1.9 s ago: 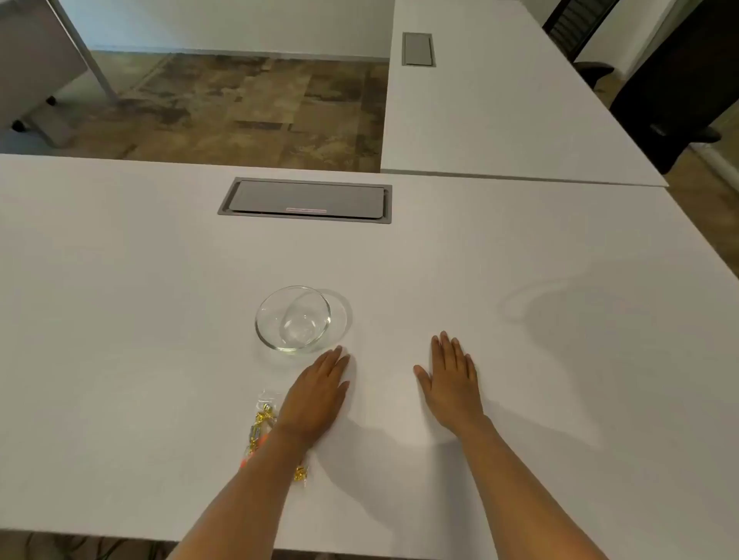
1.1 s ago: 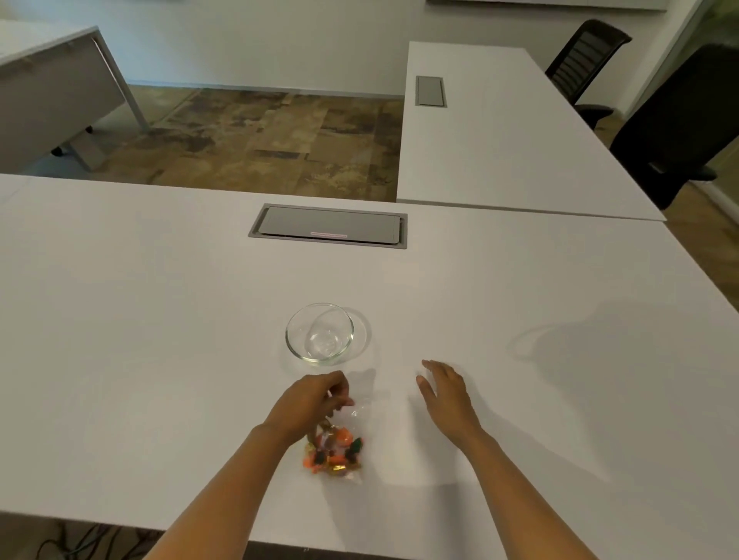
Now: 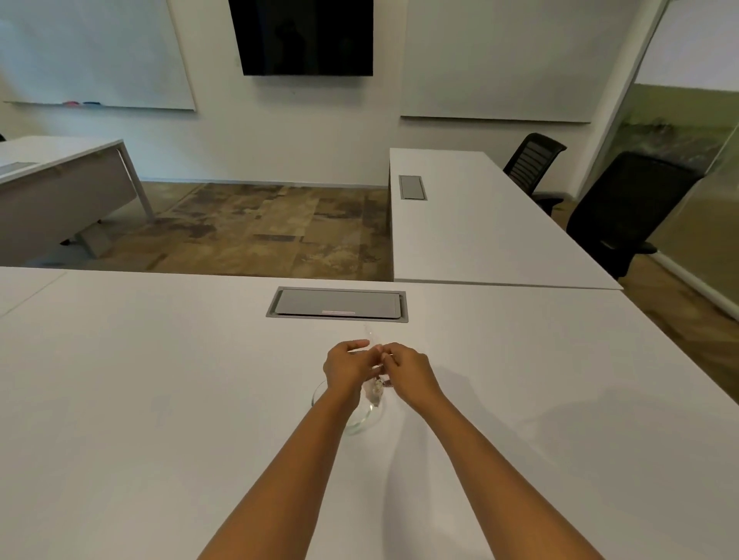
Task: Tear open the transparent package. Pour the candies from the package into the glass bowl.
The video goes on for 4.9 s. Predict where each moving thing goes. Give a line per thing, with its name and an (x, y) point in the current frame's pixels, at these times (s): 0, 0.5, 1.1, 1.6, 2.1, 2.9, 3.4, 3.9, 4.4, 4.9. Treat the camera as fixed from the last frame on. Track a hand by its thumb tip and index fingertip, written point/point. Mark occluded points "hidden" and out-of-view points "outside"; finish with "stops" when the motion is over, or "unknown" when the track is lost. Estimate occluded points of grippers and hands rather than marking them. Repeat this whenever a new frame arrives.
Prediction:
transparent plastic package: (374, 372) (365, 373) (377, 377) (380, 369) (382, 359) (393, 353) (378, 354) (363, 356) (354, 375) (344, 384)
bunch of colorful wrapped candies: (375, 390) (365, 388) (377, 383) (379, 377) (381, 360) (378, 360) (376, 360) (372, 360) (363, 382) (343, 400)
left hand: (380, 349)/(368, 345) (362, 355)/(360, 348) (371, 354)/(374, 354) (365, 352)/(363, 354) (371, 346)/(366, 339) (387, 318)/(387, 342) (367, 335)/(367, 332) (337, 335)/(339, 332) (330, 384)/(323, 375) (323, 398)/(318, 390)
right hand: (385, 353)/(377, 351) (372, 354)/(370, 357) (379, 350)/(377, 352) (395, 347)/(394, 347) (386, 351)/(390, 347) (393, 334)/(394, 328) (392, 343)/(391, 335) (383, 349)/(377, 350) (376, 354)/(375, 357) (359, 355)/(357, 356)

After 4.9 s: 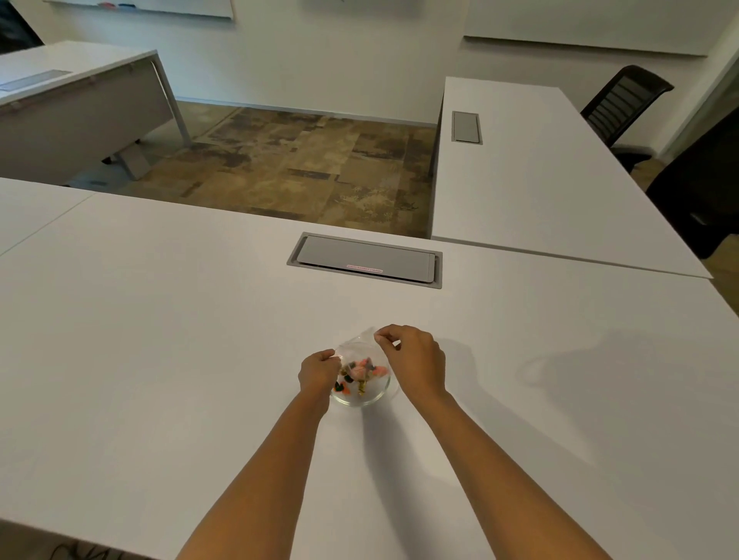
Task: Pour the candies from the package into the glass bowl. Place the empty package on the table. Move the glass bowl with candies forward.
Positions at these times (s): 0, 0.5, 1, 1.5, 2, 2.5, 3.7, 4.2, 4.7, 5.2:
transparent plastic package: (361, 358) (370, 332) (392, 358) (384, 400) (371, 430) (350, 462) (356, 465) stops
clear glass bowl: (360, 381) (360, 381) (360, 381) (360, 381) (360, 381) (360, 381) (358, 377) (359, 376) (384, 335) (482, 317)
bunch of colorful wrapped candies: (359, 375) (360, 386) (360, 386) (360, 386) (360, 386) (360, 386) (357, 385) (359, 384) (381, 344) (479, 326)
left hand: (337, 367)/(333, 355) (342, 327)/(353, 341) (355, 351)/(357, 351) (346, 379)/(348, 380) (336, 419)/(340, 413) (311, 439)/(313, 439) (328, 359)/(323, 355) (327, 360)/(330, 358) (348, 318)/(354, 318) (448, 302)/(447, 295)
right hand: (382, 330)/(380, 330) (397, 311)/(395, 311) (419, 349)/(420, 352) (422, 379)/(418, 381) (405, 410)/(405, 413) (393, 460)/(391, 446) (357, 414)/(392, 358) (350, 411)/(377, 360) (376, 368)/(407, 322) (480, 348)/(507, 307)

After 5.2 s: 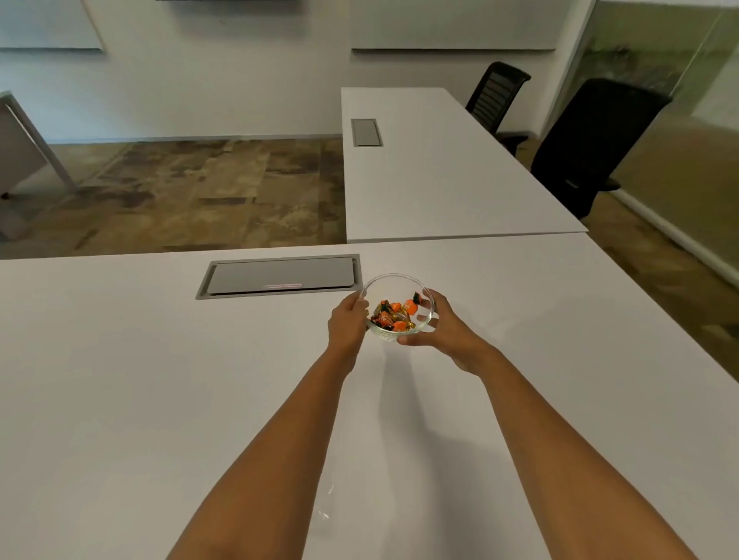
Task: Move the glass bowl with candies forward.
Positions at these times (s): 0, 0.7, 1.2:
clear glass bowl: (396, 306) (459, 307) (463, 313)
bunch of colorful wrapped candies: (395, 315) (455, 316) (459, 323)
left hand: (362, 299)/(362, 293) (431, 305)/(429, 299) (437, 311)/(436, 306)
right hand: (398, 337)/(418, 292) (467, 333)/(472, 297) (474, 338)/(475, 302)

